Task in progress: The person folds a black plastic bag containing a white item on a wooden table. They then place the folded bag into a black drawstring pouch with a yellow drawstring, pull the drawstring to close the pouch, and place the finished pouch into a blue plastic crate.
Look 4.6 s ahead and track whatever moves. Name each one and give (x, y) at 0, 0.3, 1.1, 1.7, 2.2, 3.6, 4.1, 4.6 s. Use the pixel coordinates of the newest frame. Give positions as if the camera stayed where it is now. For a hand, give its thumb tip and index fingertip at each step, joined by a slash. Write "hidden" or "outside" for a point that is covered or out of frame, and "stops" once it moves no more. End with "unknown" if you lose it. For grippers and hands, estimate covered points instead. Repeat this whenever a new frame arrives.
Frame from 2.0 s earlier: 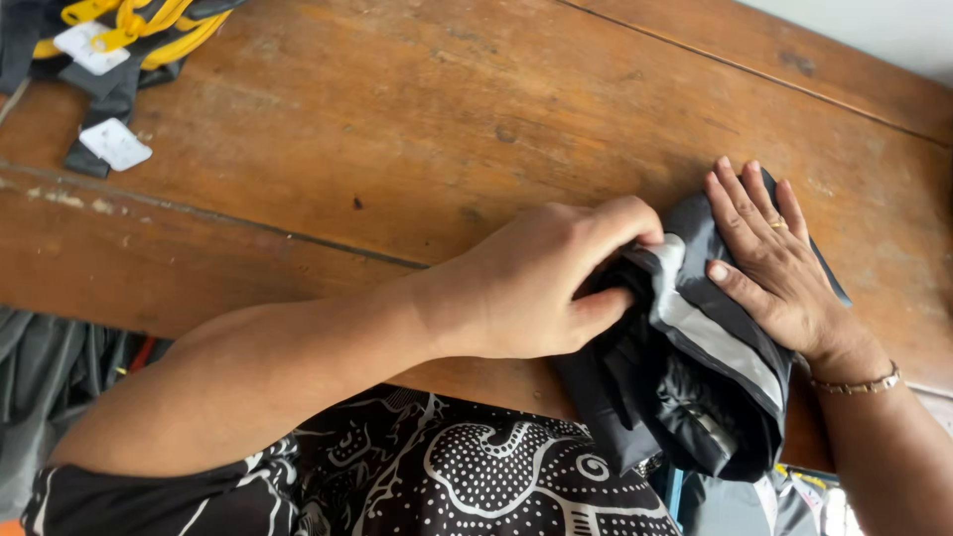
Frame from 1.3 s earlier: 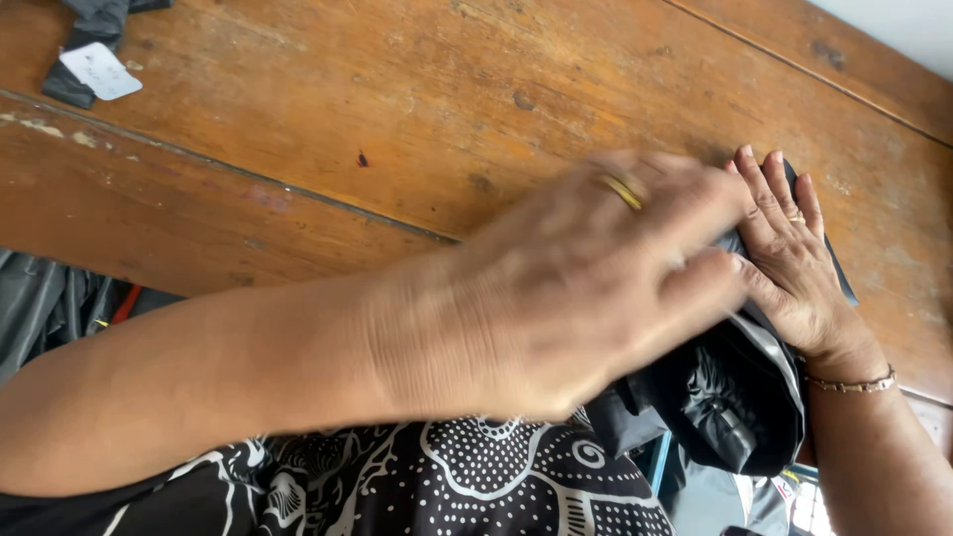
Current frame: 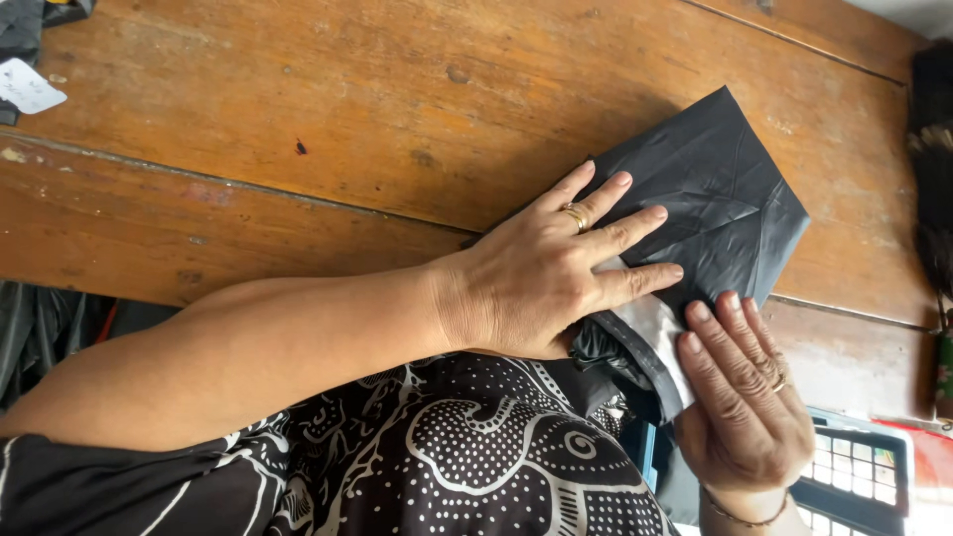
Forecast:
black folded plastic bag with silver-white stripe: (688, 238) (677, 230) (672, 231) (672, 229) (634, 183) (602, 177) (603, 162) (583, 170)
left hand: (603, 365)/(681, 272) (632, 395)/(674, 260) (635, 392)/(686, 298) (611, 303)/(619, 282) (537, 388)/(630, 298) (603, 311)/(585, 283) (602, 311)/(580, 281) (603, 313)/(579, 292)
right hand: (695, 399)/(686, 339) (646, 423)/(668, 346) (671, 409)/(682, 362) (550, 394)/(585, 374) (590, 392)/(569, 350) (759, 137)/(745, 156) (721, 111)/outside (614, 148)/(619, 51)

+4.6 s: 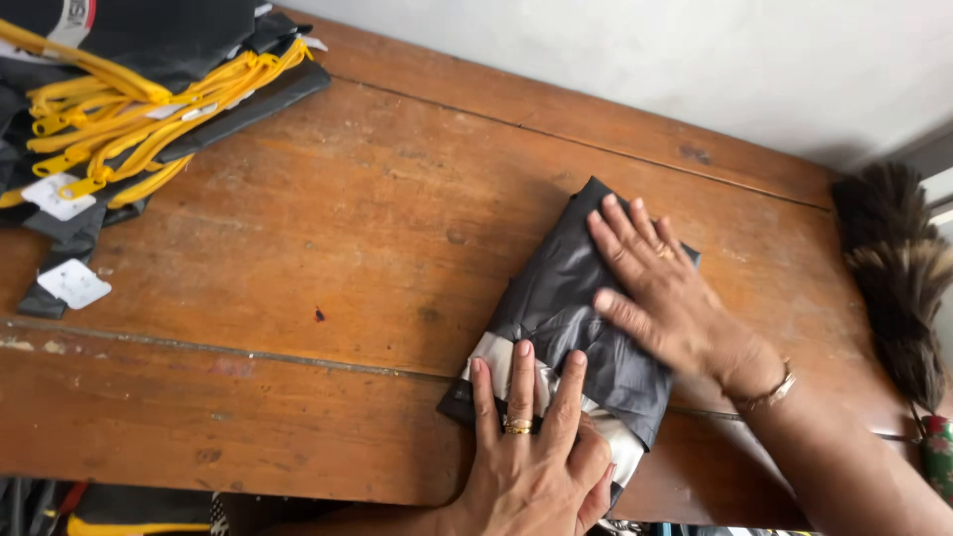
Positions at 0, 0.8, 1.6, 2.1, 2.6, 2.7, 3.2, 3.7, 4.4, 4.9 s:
black folded plastic bag with silver-white stripe: (573, 320) (597, 320) (595, 346) (593, 348) (594, 367) (596, 364) (608, 361) (595, 343) (595, 352) (590, 361)
left hand: (607, 460)/(581, 437) (581, 491)/(594, 421) (510, 511)/(559, 451) (538, 451)/(524, 458) (530, 436)/(581, 432) (531, 436)/(575, 433) (570, 533)/(614, 438) (554, 472)/(590, 457) (548, 475)/(565, 490) (541, 522)/(571, 484)
right hand: (598, 299)/(592, 218) outside/(590, 459) (576, 523)/(594, 489) (581, 523)/(587, 492) outside outside/(783, 517) (705, 505)/(661, 462) (667, 484)/(643, 464) outside/(606, 498) outside/(610, 514)

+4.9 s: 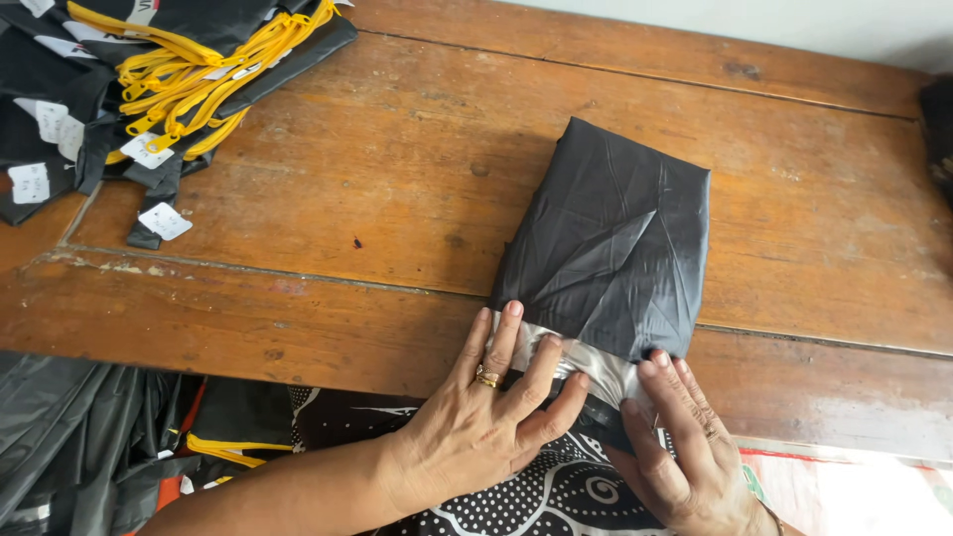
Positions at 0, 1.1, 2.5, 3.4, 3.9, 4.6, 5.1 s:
black folded plastic bag with silver-white stripe: (608, 268) (607, 304) (578, 335) (582, 357) (606, 348) (602, 289) (593, 288)
left hand: (560, 414)/(585, 376) (582, 460)/(555, 460) (563, 443)/(549, 440) (527, 501)/(548, 390) (540, 481)/(549, 355) (564, 211)/(518, 248) (555, 203)/(520, 251)
right hand: (603, 448)/(630, 411) (656, 501)/(658, 441) (814, 392)/(814, 351) (682, 436)/(646, 395) (638, 410)/(624, 378) (674, 246)/(655, 274) (625, 201)/(632, 137)

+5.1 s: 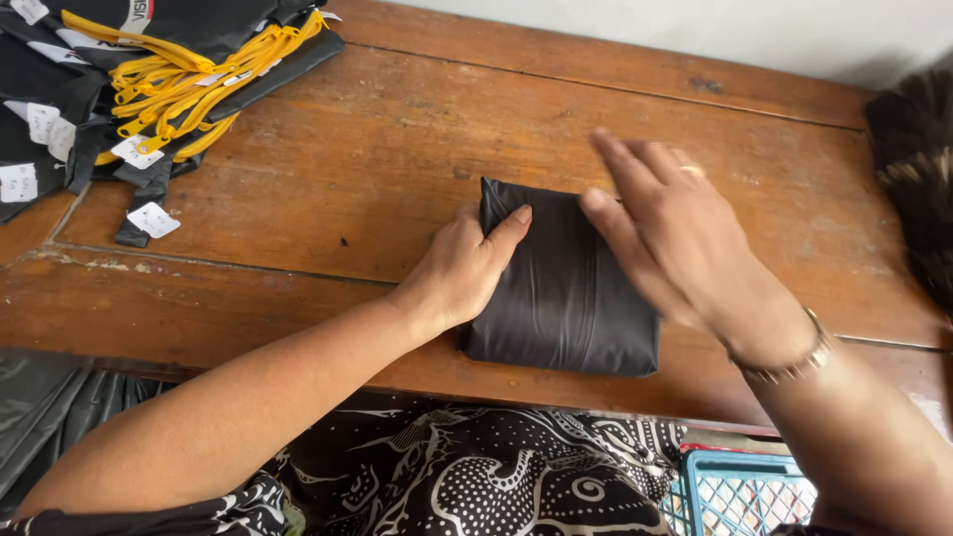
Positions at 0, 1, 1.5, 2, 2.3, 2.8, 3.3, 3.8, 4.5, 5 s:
black folded plastic bag with silver-white stripe: (566, 283) (566, 296) (577, 316) (575, 216) (578, 176) (570, 155) (579, 158) (609, 158) (603, 158) (563, 130)
left hand: (528, 202)/(498, 250) (539, 219)/(477, 206) (563, 246)/(540, 218) (558, 293)/(559, 140) (563, 225)/(537, 141) (563, 187)/(534, 119) (576, 202)/(539, 142) (574, 197)/(574, 156) (573, 178)/(565, 143) (545, 207)/(537, 104)
right hand: (590, 198)/(596, 141) (539, 258)/(563, 234) (586, 298)/(555, 226) (581, 278)/(578, 138) (579, 236)/(603, 80) (579, 189)/(591, 114) (603, 193)/(612, 133) (639, 211)/(639, 131) (636, 208)/(614, 81) (585, 187)/(593, 167)

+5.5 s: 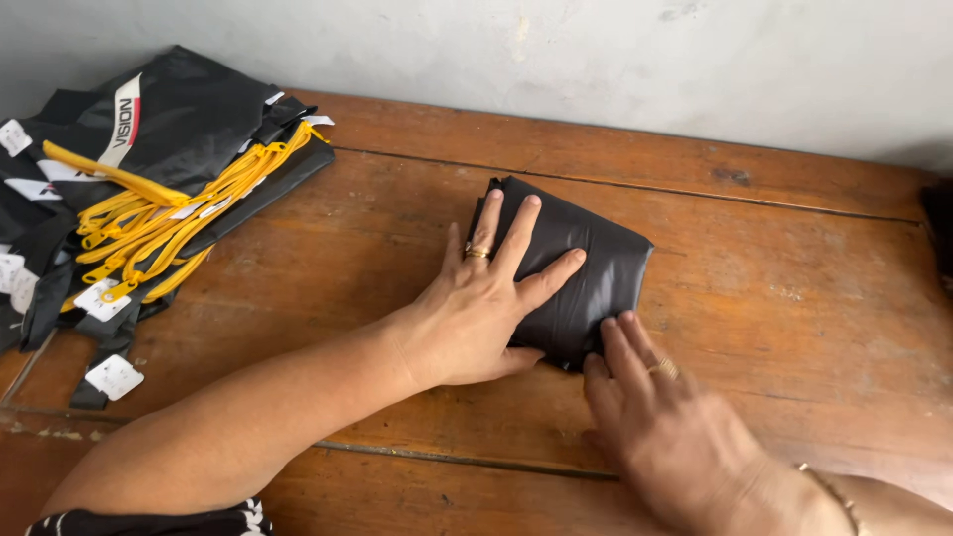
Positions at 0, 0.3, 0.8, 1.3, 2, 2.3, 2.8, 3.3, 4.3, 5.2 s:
black folded plastic bag with silver-white stripe: (563, 275) (578, 272) (581, 283) (546, 298) (535, 297) (536, 302) (543, 317) (564, 313) (604, 376) (601, 232)
left hand: (537, 356)/(579, 252) (532, 348)/(583, 266) (533, 351)/(587, 274) (542, 248)/(509, 229) (521, 233)/(495, 214) (530, 241)/(492, 233) (548, 274)/(498, 217) (549, 267)/(494, 206) (595, 420)/(521, 346) (517, 225)/(568, 215)
right hand: (602, 417)/(593, 361) (557, 412)/(586, 365) (653, 218)/(628, 236) (592, 295)/(613, 268) (549, 420)/(561, 316) (544, 380)/(561, 343) (529, 432)/(502, 364) (521, 482)/(513, 346) (588, 343)/(627, 305) (618, 282)/(681, 192)

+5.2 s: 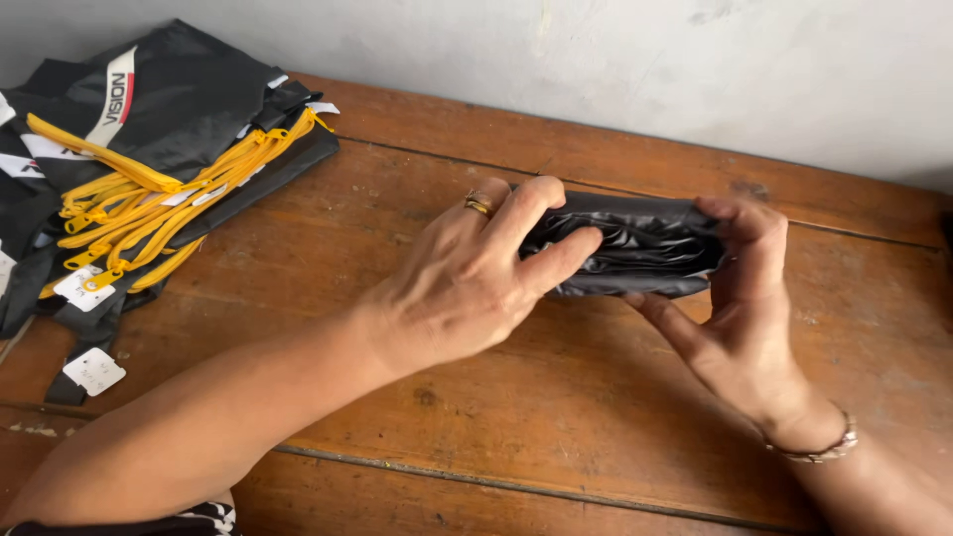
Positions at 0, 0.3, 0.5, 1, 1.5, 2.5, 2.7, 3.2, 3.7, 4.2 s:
black folded plastic bag with silver-white stripe: (622, 246) (613, 239) (614, 238) (608, 230) (593, 258) (608, 339) (604, 346) (597, 404) (611, 455) (617, 466)
left hand: (532, 233)/(590, 227) (551, 276)/(563, 235) (571, 280)/(548, 238) (538, 220)/(545, 184) (547, 239)/(559, 205) (611, 306)/(577, 242) (596, 291)/(579, 272) (606, 312)/(538, 272) (612, 382)/(580, 281) (639, 441)/(656, 348)
right hand: (635, 299)/(711, 208) (648, 275)/(689, 233) (653, 268)/(681, 247) (670, 258)/(685, 238) (662, 273)/(669, 257) (676, 242)/(666, 271) (672, 242)/(661, 272) (609, 274)/(620, 302) (616, 288)/(592, 295) (727, 389)/(711, 385)

